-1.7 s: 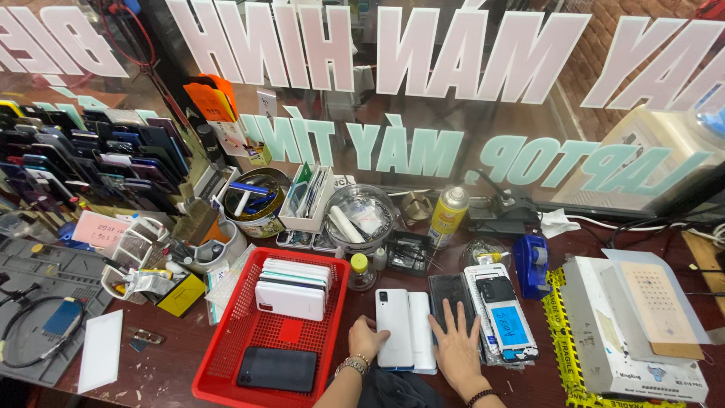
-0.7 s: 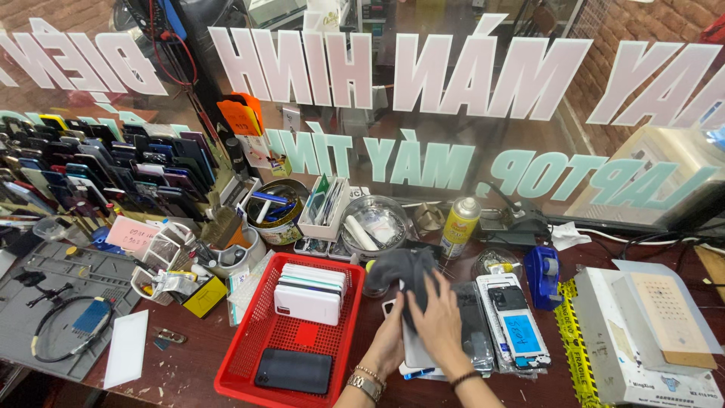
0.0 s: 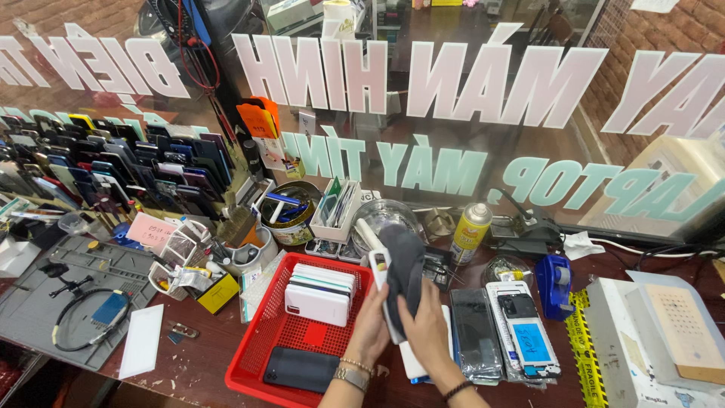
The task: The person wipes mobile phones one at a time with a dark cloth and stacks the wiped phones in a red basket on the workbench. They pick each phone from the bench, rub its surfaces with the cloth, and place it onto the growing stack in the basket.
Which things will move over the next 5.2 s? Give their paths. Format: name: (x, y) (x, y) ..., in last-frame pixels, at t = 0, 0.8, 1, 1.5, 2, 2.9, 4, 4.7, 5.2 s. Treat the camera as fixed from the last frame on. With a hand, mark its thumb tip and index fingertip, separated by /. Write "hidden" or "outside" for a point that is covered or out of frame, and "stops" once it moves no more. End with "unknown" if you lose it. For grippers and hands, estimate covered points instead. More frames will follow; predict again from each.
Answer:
dark grey cloth: (406, 263) (442, 264) (409, 251) (364, 330) (364, 330) (364, 330) (384, 317) (413, 294) (387, 345)
white phone back with square camera: (384, 289) (403, 285) (390, 293) (335, 322) (297, 303) (311, 301) stops
white phone back with square camera: (412, 360) (412, 360) (412, 360) (412, 360) (412, 360) (410, 336) (371, 295) (402, 325) (358, 290)
left hand: (384, 282)/(391, 267) (379, 274)/(399, 265) (371, 271)/(391, 264) (321, 315)/(324, 306) (312, 312)/(311, 308) (409, 342)/(398, 335) (360, 297)/(372, 287) (396, 305)/(408, 295) (366, 278)/(341, 263)
right hand: (403, 300)/(426, 280) (440, 253)/(441, 243) (410, 269)/(412, 256) (368, 329)/(371, 315) (328, 311)/(321, 301) (423, 351)/(433, 333) (389, 315)/(398, 291) (412, 275)/(408, 267) (395, 338)/(388, 317)

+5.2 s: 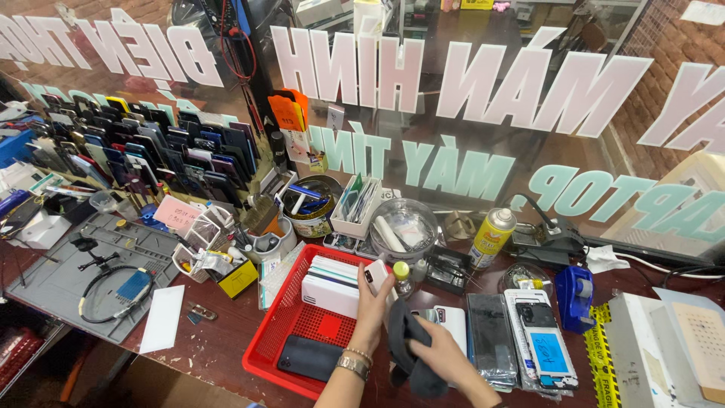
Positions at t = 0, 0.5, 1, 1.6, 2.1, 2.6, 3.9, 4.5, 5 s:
dark grey cloth: (406, 346) (389, 360) (395, 377) (395, 377) (395, 377) (395, 377) (419, 290) (442, 267) (415, 338)
white phone back with square camera: (379, 288) (366, 302) (336, 312) (321, 298) stops
glossy blue phone back: (435, 351) (435, 351) (435, 351) (435, 351) (435, 351) (431, 309) (379, 293) (394, 303) (366, 282)
left hand: (388, 277)/(362, 260) (349, 272)/(373, 271) (331, 282)/(306, 291) (334, 313)/(324, 303) (379, 303)/(376, 290) (413, 329)/(399, 324) (384, 293)/(395, 281) (386, 291)/(408, 287) (352, 278)/(372, 273)
right hand: (414, 340)/(408, 318) (402, 353)/(393, 331) (360, 319)/(356, 302) (346, 307)/(340, 297) (437, 329)/(446, 320) (430, 344)/(434, 337) (418, 277)/(432, 256) (444, 239)/(460, 233) (414, 323)/(428, 306)

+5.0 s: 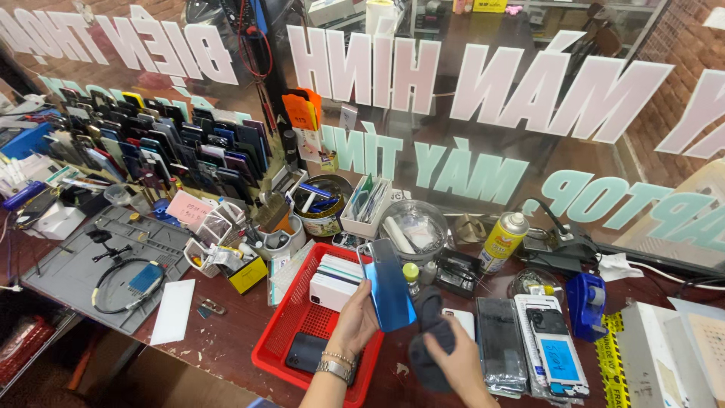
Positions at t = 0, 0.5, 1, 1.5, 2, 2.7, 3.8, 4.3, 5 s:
dark grey cloth: (429, 343) (435, 280) (400, 356) (400, 356) (400, 356) (400, 356) (413, 302) (411, 282) (427, 302)
glossy blue phone back: (387, 286) (390, 287) (374, 273) (327, 299) (328, 291) (336, 298) stops
white phone back with oblong camera cutout: (461, 331) (461, 331) (461, 331) (461, 331) (461, 331) (455, 338) (400, 304) (399, 318) (397, 310)
left hand: (365, 279)/(385, 275) (370, 281)/(389, 274) (359, 272)/(374, 263) (333, 316)/(325, 305) (347, 298)/(334, 286) (452, 339)/(444, 332) (395, 293)/(417, 292) (393, 303)/(399, 288) (383, 291)/(395, 282)
right hand: (427, 328)/(441, 311) (441, 269)/(457, 263) (415, 302)/(406, 296) (359, 310)/(352, 299) (399, 292)/(406, 285) (455, 362)/(458, 348) (411, 316)/(425, 284) (406, 267)/(419, 256) (415, 285)/(434, 268)

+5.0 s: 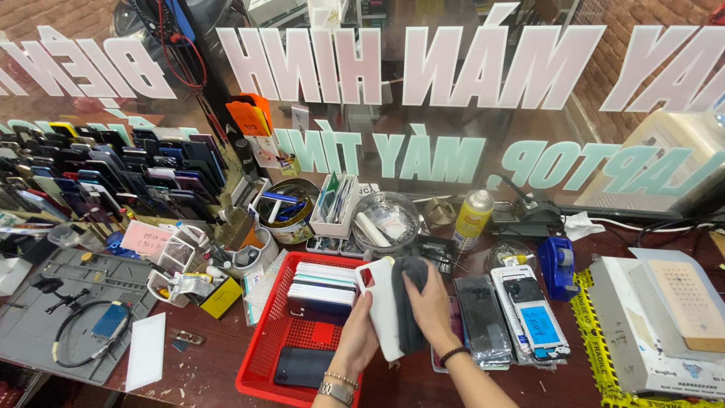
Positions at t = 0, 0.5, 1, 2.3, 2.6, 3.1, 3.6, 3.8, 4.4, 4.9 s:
dark grey cloth: (410, 297) (386, 327) (393, 358) (406, 361) (406, 361) (406, 361) (417, 362) (424, 321) (426, 330) (464, 334)
white phone back with oblong camera cutout: (383, 308) (354, 290) (324, 296) (319, 312) stops
maroon phone back: (453, 329) (453, 329) (453, 329) (453, 329) (445, 331) (417, 303) (377, 294) (387, 297) (414, 298) (437, 245)
mint green phone back: hidden hidden hidden hidden hidden hidden hidden hidden (411, 286) (430, 294)
left hand: (365, 292)/(377, 280) (340, 286)/(352, 272) (299, 291)/(307, 278) (419, 311)/(417, 299) (430, 319)/(425, 314) (404, 306)/(407, 299) (366, 292)/(370, 283) (381, 295)/(382, 284) (414, 293)/(407, 277) (412, 290)/(408, 274)
right hand: (397, 281)/(413, 260) (375, 309)/(390, 276) (395, 378)/(390, 341) (435, 334)/(443, 317) (452, 349)/(460, 330) (463, 343)/(458, 338) (413, 343)/(424, 322) (431, 310)/(432, 302) (419, 313)/(423, 296) (455, 306)/(442, 310)

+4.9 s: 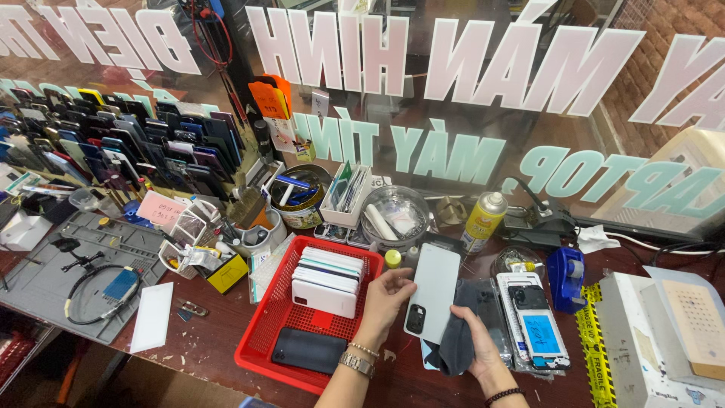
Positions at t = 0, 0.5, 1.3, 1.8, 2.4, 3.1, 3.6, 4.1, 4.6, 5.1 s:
dark grey cloth: (462, 334) (462, 327) (424, 320) (477, 341) (438, 348) (408, 292) (406, 298) (394, 351) stops
maroon phone back: (444, 245) (443, 246) (456, 286) (463, 311) (437, 320) (436, 321) (436, 323) (436, 323) (436, 323) (427, 330)
mint green phone back: (433, 292) (434, 291) (404, 320) (401, 292) (393, 325) (395, 312) (385, 328) (334, 309) (324, 298) (312, 291)
left hand: (415, 286)/(412, 271) (420, 311)/(420, 281) (414, 316)/(416, 298) (367, 281)/(379, 285) (359, 290)/(395, 287) (382, 291)/(414, 289) (358, 289)/(376, 276) (336, 304)/(340, 278) (327, 313)/(304, 298) (344, 288)/(322, 262)
right hand: (457, 306)/(443, 309) (456, 302)/(447, 304) (421, 298)/(427, 292) (477, 323)/(487, 312) (441, 381)/(427, 342) (397, 294)/(417, 271) (395, 301)/(418, 286) (348, 289)/(341, 273) (346, 300)/(341, 292) (420, 311)/(433, 301)

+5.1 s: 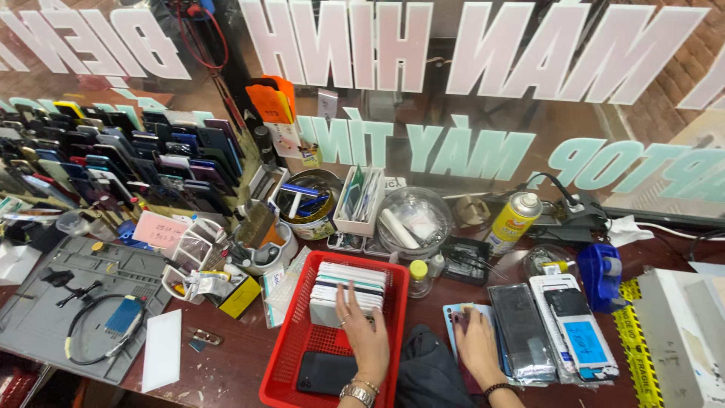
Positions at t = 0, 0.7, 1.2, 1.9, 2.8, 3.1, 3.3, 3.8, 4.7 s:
dark grey cloth: (428, 368) (428, 368) (442, 341) (452, 280) (422, 387) stops
maroon phone back: (467, 346) (434, 311) (389, 293) (428, 308) (383, 315) (350, 315) (345, 316) (340, 317) (338, 318)
left hand: (376, 311)/(350, 284) (428, 299)/(439, 295) (362, 277)/(396, 271) (409, 289)/(436, 282) (382, 321)/(391, 310) (326, 298)/(315, 278) (308, 310)/(306, 304) (337, 322)/(330, 326) (437, 327)/(431, 318)
right hand: (455, 324)/(467, 311) (452, 320)/(465, 294) (448, 337)/(463, 307) (452, 277)/(468, 249) (423, 307)/(420, 286) (377, 309)/(374, 304) (371, 322)/(369, 317) (365, 320)/(362, 304) (445, 340)/(475, 303)

